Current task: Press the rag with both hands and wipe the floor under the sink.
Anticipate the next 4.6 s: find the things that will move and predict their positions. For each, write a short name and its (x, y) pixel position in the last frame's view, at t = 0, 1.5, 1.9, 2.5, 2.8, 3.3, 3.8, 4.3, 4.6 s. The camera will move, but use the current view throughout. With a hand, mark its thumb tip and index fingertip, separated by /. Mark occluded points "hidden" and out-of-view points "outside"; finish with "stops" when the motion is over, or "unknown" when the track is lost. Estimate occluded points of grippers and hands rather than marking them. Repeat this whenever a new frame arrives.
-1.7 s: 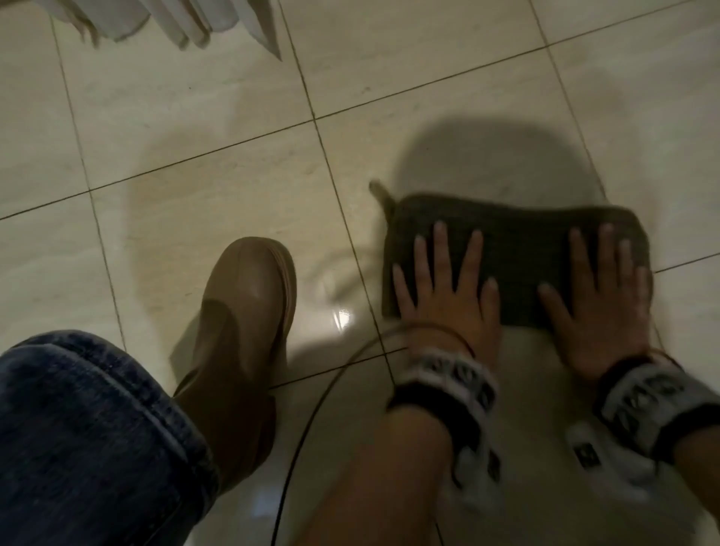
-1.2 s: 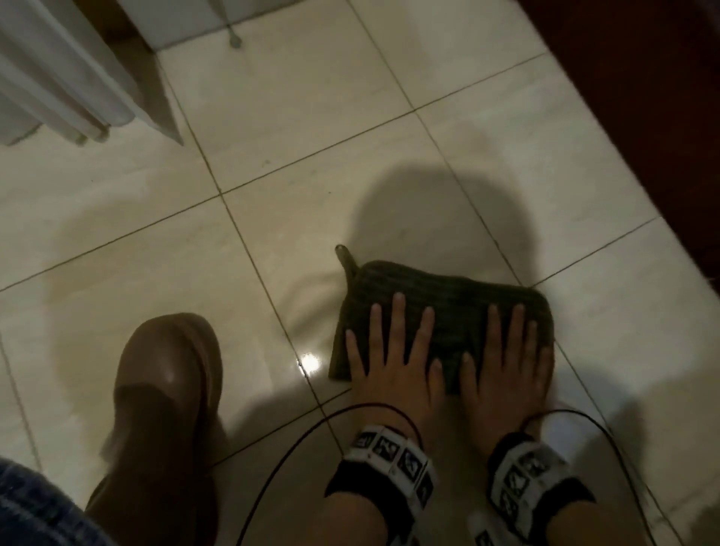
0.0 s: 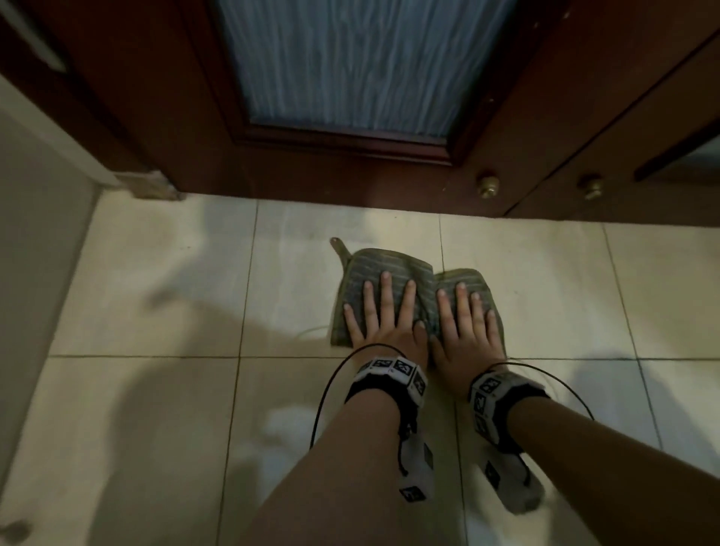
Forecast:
green striped rag: (419, 304) (399, 261) (358, 252) (304, 345) (305, 395) (205, 244) (244, 323) (228, 258) (350, 260)
left hand: (420, 321)/(409, 279) (393, 277)/(378, 241) (338, 264)/(334, 228) (296, 372)/(269, 339) (300, 415)/(272, 397) (214, 267)/(193, 233) (237, 344)/(217, 300) (230, 269)/(200, 236) (344, 271)/(321, 235)
right hand: (430, 335)/(445, 293) (414, 284)/(437, 244) (370, 273)/(407, 240) (328, 359)/(343, 308) (332, 399)/(336, 342) (227, 269)/(214, 229) (277, 354)/(276, 310) (248, 285)/(243, 240) (368, 278)/(382, 238)

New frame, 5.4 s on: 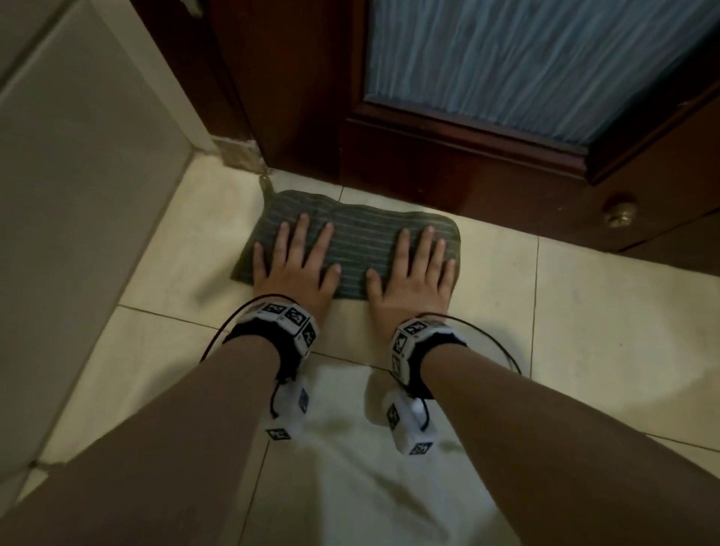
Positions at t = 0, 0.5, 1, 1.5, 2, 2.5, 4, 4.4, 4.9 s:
green striped rag: (354, 248) (367, 409) (306, 316) (189, 200) (175, 198) (214, 263) (99, 436) outside outside
left hand: (334, 263)/(324, 220) (355, 439)/(331, 403) (320, 353)/(295, 319) (210, 227)/(183, 200) (214, 231)/(184, 200) (221, 290)/(171, 268) (107, 460)/(39, 479) outside outside
right hand: (371, 268)/(407, 229) (394, 424)/(414, 378) (327, 333)/(328, 285) (210, 214)/(197, 174) (184, 213)/(189, 167) (242, 270)/(230, 209) (111, 427)/(89, 363) (97, 545)/(71, 469) outside/(39, 484)

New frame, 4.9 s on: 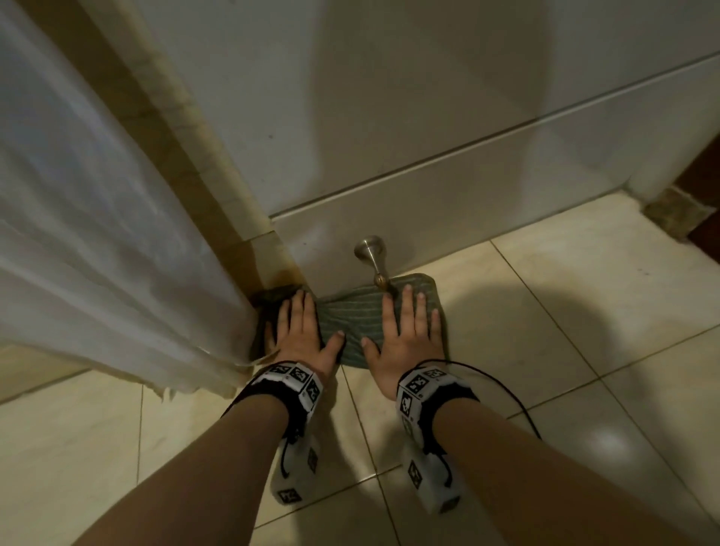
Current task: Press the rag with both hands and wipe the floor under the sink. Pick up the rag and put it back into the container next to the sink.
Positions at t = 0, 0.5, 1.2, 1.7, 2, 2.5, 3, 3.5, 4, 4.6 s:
green striped rag: (351, 323) (458, 396) (601, 245) (618, 283) (644, 336) (667, 269) (657, 346) (644, 406) (636, 375) hidden
left hand: (342, 328)/(308, 292) (463, 409)/(412, 367) (597, 262)/(591, 226) (612, 306)/(609, 264) (636, 350)/(636, 302) (660, 294)/(656, 262) (659, 375)/(645, 324) (662, 433)/(621, 363) (638, 368)/(622, 340) unknown
right hand: (364, 336)/(389, 290) (482, 427)/(494, 380) (609, 266)/(623, 231) (622, 314)/(644, 272) (643, 377)/(661, 340) (658, 304)/(686, 265) (652, 391)/(680, 337) (654, 436)/(678, 381) (662, 415)/(635, 400) unknown

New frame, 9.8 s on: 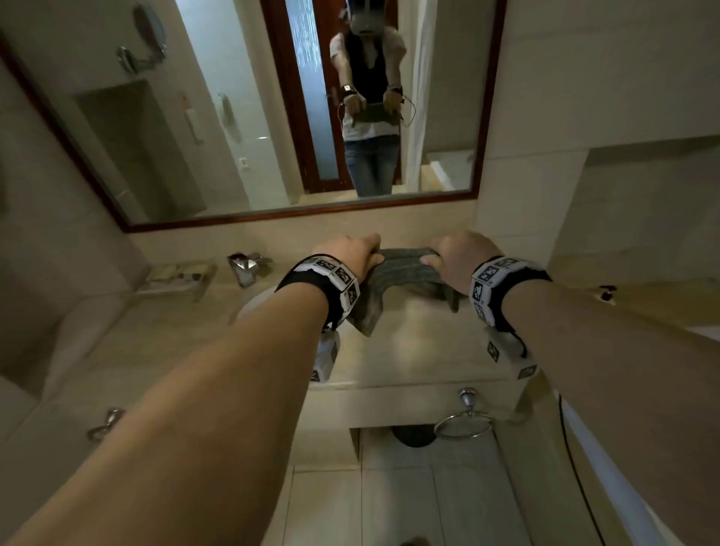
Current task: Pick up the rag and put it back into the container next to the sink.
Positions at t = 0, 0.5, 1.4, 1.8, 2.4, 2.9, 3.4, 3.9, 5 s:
green striped rag: (403, 276) (409, 295) (407, 347) (404, 345) (402, 307) (398, 303) (405, 248) (405, 274) (405, 337)
left hand: (382, 254)/(371, 257) (397, 283)/(390, 283) (381, 348)/(375, 344) (377, 330)/(374, 329) (390, 273)/(389, 268) (359, 275)/(361, 273) (359, 219)/(360, 216) (359, 278)/(361, 278) (359, 364)/(359, 362)
right hand: (422, 253)/(440, 258) (426, 286)/(434, 290) (430, 333)/(430, 335) (429, 342)/(430, 337) (413, 304)/(419, 306) (433, 302)/(436, 303) (446, 218)/(456, 220) (451, 275)/(453, 273) (466, 361)/(461, 360)

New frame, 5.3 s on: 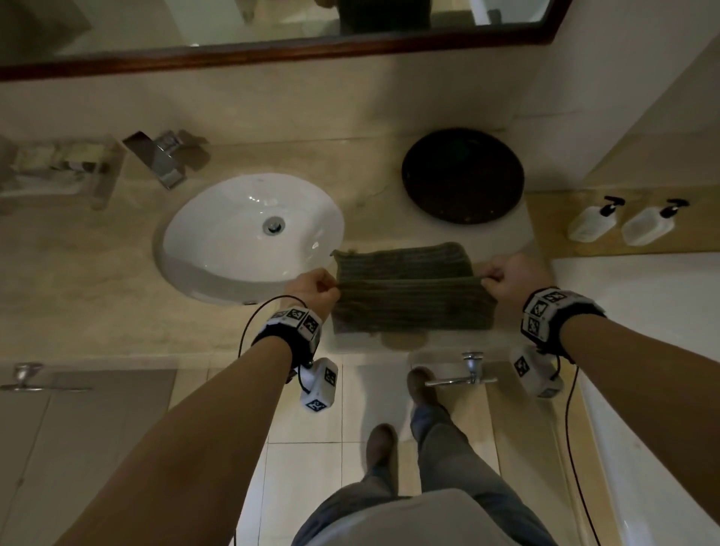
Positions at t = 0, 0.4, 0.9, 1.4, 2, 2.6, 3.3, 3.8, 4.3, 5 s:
green striped rag: (409, 290) (413, 279) (414, 282) (402, 281) (414, 278) (397, 277) (379, 281) (374, 281) (394, 285) (395, 282)
left hand: (335, 291)/(336, 289) (338, 265)/(337, 263) (342, 271)/(330, 267) (490, 306)/(468, 293) (479, 304)/(468, 299) (396, 308)/(383, 296) (339, 308)/(331, 305) (413, 302)/(394, 294) (417, 310)/(405, 307) (400, 306)/(394, 308)
right hand: (484, 280)/(481, 278) (465, 245)/(463, 246) (457, 253)/(455, 243) (457, 252)/(458, 245) (463, 255)/(461, 243) (403, 242)/(405, 248) (361, 252)/(364, 246) (405, 267)/(394, 261) (428, 277)/(415, 276) (414, 268)/(412, 264)

